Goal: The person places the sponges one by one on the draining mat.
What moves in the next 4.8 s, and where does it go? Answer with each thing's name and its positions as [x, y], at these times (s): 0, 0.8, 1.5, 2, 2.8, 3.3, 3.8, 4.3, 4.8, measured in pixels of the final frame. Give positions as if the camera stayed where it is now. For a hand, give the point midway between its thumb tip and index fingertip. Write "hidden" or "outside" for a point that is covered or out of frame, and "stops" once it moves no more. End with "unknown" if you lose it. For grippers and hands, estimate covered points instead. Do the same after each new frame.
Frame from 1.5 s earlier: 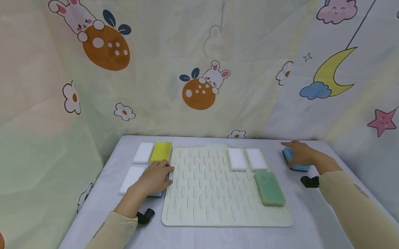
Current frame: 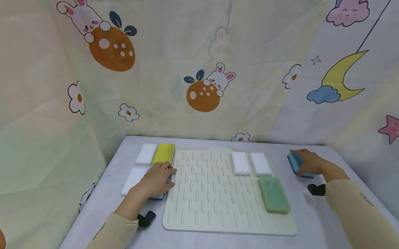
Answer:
blue sponge with dark scouring pad: [299, 165] [300, 165] [302, 166] [297, 166] [287, 167] [281, 169] [273, 172] [267, 176] [260, 179]
right hand: [298, 164] [298, 164] [300, 165] [293, 164] [281, 166] [275, 167] [267, 171] [260, 174] [253, 178]

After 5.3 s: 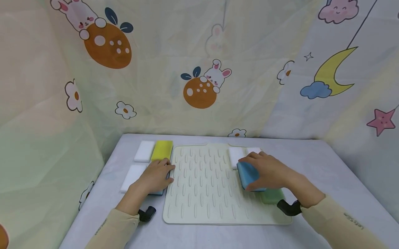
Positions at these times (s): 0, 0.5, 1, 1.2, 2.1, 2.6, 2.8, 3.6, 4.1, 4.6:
blue sponge with dark scouring pad: [251, 176] [247, 180] [247, 183] stops
right hand: [245, 176] [241, 180] [239, 183] [239, 184] [238, 185] [239, 185] [239, 185] [246, 172] [253, 166] [262, 159]

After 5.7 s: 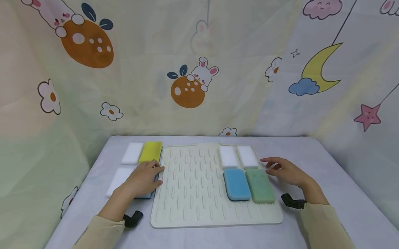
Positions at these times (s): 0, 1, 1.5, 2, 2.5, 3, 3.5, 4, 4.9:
blue sponge with dark scouring pad: [147, 187] [147, 187] [145, 184] [145, 184] [148, 182] [163, 181] [174, 181] [188, 181] [200, 182]
left hand: [163, 177] [161, 174] [156, 183] [154, 183] [157, 181] [172, 179] [184, 179] [198, 180] [210, 182]

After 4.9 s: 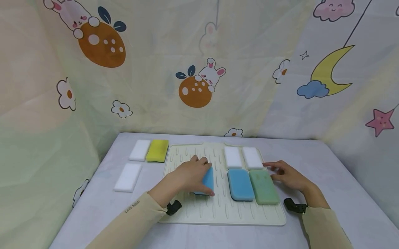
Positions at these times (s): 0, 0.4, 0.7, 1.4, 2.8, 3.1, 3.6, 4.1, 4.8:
left hand: [214, 181] [215, 182] [216, 183] [215, 180] [180, 159] [172, 156] [167, 153] stops

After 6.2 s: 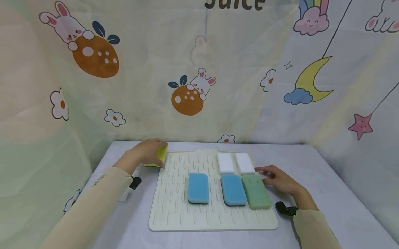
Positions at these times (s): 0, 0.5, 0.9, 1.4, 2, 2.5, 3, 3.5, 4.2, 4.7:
yellow sponge: [157, 156] [166, 156] [171, 157] [176, 158] [181, 158] [186, 159] [191, 159] [194, 160] [197, 160] [197, 160]
left hand: [166, 156] [175, 157] [180, 157] [186, 158] [190, 159] [196, 159] [200, 160] [203, 160] [207, 161] [207, 160]

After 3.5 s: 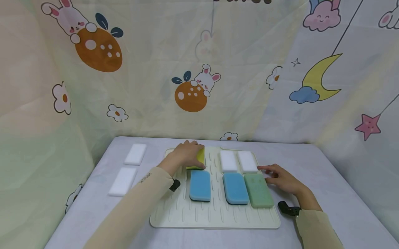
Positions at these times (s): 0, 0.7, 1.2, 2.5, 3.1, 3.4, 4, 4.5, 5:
left hand: [206, 158] [209, 159] [209, 158] [184, 161] [159, 170] [151, 174] [135, 183] stops

